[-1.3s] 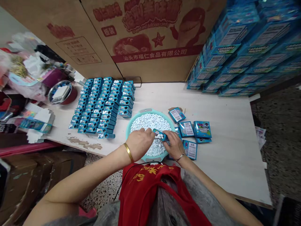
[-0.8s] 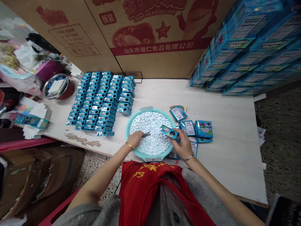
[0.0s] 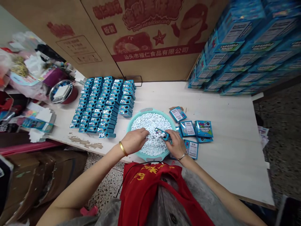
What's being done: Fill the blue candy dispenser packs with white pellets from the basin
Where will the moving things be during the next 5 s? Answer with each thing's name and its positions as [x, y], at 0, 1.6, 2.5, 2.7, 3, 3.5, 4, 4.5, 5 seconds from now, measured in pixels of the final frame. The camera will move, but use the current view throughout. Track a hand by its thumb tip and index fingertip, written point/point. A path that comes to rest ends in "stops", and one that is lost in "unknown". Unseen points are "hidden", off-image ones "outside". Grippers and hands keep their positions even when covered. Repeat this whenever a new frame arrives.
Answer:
metal scoop: [153, 135] [121, 112] [152, 138] [153, 138] [149, 133] [156, 132] [139, 127] [151, 132] [155, 133]
blue candy dispenser pack: [162, 134] [122, 115] stops
blue candy dispenser pack: [204, 129] [200, 124] [181, 135] [180, 134] [178, 131] [163, 132] [169, 131] [177, 129] [163, 132]
left hand: [147, 139]/[148, 138] [121, 120]/[119, 113] [152, 141]/[153, 137] [153, 139]/[155, 135] [147, 138]/[148, 133] [148, 134]/[149, 133] [135, 129]/[137, 128] [151, 135]/[152, 132] [147, 136]/[148, 134]
right hand: [167, 139]/[164, 131] [189, 128]/[205, 121] [184, 133]/[184, 128] [182, 134]/[185, 129] [176, 137]/[181, 129] [166, 138]/[164, 130] [172, 136]/[172, 129] [176, 134]/[181, 128] [168, 138]/[165, 130]

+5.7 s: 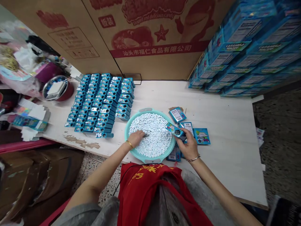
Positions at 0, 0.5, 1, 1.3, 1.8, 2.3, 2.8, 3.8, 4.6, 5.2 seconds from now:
metal scoop: [145, 135] [151, 136] [157, 135] [147, 127] [153, 134] [153, 137] [154, 136] [120, 118] [150, 141] [152, 133]
blue candy dispenser pack: [176, 131] [175, 132] [162, 136] [168, 135] [180, 131] [168, 135] [163, 139] [118, 118] [121, 122] [121, 122]
blue candy dispenser pack: [178, 115] [178, 115] [178, 115] [178, 115] [178, 115] [178, 115] [178, 115] [174, 112] [185, 140] [178, 134]
left hand: [142, 137]/[145, 136] [144, 141]/[147, 136] [149, 139]/[150, 139] [138, 131]/[141, 130] [153, 138]/[155, 135] [147, 141]/[149, 137] [145, 139]/[147, 141] [116, 124]/[117, 120] [149, 143]/[150, 142] [148, 139]/[150, 135]
right hand: [176, 137]/[178, 129] [175, 138]/[178, 130] [166, 141]/[164, 133] [170, 140]/[170, 132] [178, 137]/[184, 130] [171, 140]/[170, 132] [166, 143]/[164, 134] [170, 118]/[179, 107] [187, 137]/[186, 132] [177, 139]/[181, 131]

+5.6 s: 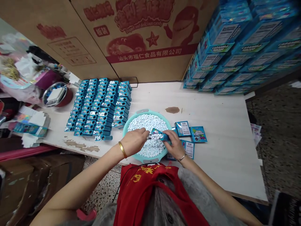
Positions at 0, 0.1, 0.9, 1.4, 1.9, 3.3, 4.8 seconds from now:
blue candy dispenser pack: [159, 135] [159, 135] [173, 130] [163, 133] [160, 134] [159, 137] [157, 137]
right hand: [165, 140]/[162, 133] [164, 141]/[161, 133] [172, 135]/[178, 128] [167, 139]/[165, 131] [165, 140]/[162, 132] [163, 141]/[160, 133] [163, 142]/[160, 134]

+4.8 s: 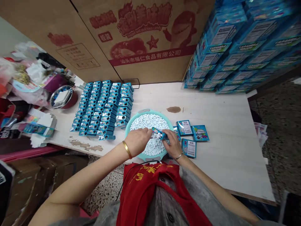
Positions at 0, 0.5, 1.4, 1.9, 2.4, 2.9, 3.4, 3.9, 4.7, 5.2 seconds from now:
metal scoop: [153, 133] [160, 131] [120, 125] [141, 128] [151, 137] [151, 132] [156, 132] [144, 130] [152, 133] [155, 129]
blue candy dispenser pack: [159, 133] [161, 135] [118, 129] [119, 126] stops
blue candy dispenser pack: [200, 132] [200, 132] [202, 125] [165, 163] [172, 140] [176, 129] [162, 132] [169, 131] [165, 130] [161, 132]
left hand: [147, 137]/[150, 136] [155, 141]/[156, 130] [117, 132]/[117, 128] [135, 133]/[138, 129] [150, 142]/[154, 139] [145, 139]/[148, 134] [147, 136]/[151, 134] [139, 134]/[142, 132] [146, 139]/[149, 134] [146, 133]/[149, 133]
right hand: [165, 139]/[161, 132] [162, 140]/[161, 132] [198, 128]/[203, 123] [180, 164]/[164, 142] [175, 138]/[175, 127] [177, 135]/[178, 127] [166, 138]/[162, 130] [171, 135]/[170, 127] [170, 136]/[167, 128] [166, 138]/[162, 128]

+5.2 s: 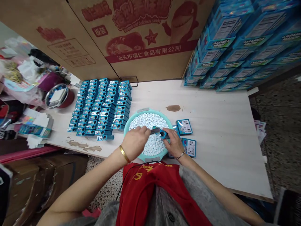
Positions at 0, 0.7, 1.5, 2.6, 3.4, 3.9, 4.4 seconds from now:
metal scoop: [154, 131] [151, 141] [154, 136] [149, 139] [154, 136] [110, 132] [118, 127]
blue candy dispenser pack: [160, 132] [171, 129] [159, 136] [165, 133] [154, 144] [108, 136] [114, 131]
left hand: [144, 135]/[147, 134] [150, 146]/[153, 141] [147, 140]/[149, 141] [145, 143]/[148, 139] [149, 145]/[151, 136] [110, 139]/[110, 136] [119, 135]/[117, 129]
right hand: [165, 138]/[161, 129] [173, 134]/[176, 128] [165, 140]/[160, 132] [169, 137]/[168, 129] [154, 145]/[154, 136] [180, 131]/[191, 120] [182, 129]/[201, 111]

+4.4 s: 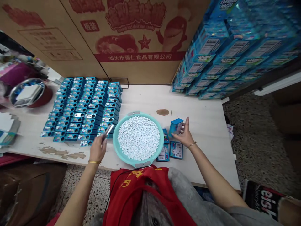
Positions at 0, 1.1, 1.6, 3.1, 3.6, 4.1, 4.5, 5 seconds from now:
metal scoop: [107, 132] [125, 130] [142, 140] [137, 135] [142, 145] [148, 140] [136, 130] [145, 145]
blue candy dispenser pack: [176, 128] [170, 135] [171, 136] [164, 135] [164, 135] [152, 139] [159, 135] [166, 133]
left hand: [108, 140]/[106, 134] [121, 137]/[122, 135] [140, 145]/[143, 140] [132, 140]/[135, 138] [140, 149]/[142, 144] [142, 145]/[144, 145] [128, 135]/[133, 133] [142, 153]/[147, 146]
right hand: [172, 134]/[188, 117] [176, 137]/[174, 132] [170, 140]/[172, 135] [163, 139]/[166, 132] [164, 139]/[166, 132] [157, 144]/[153, 136] [161, 140]/[160, 133] [164, 138]/[167, 132]

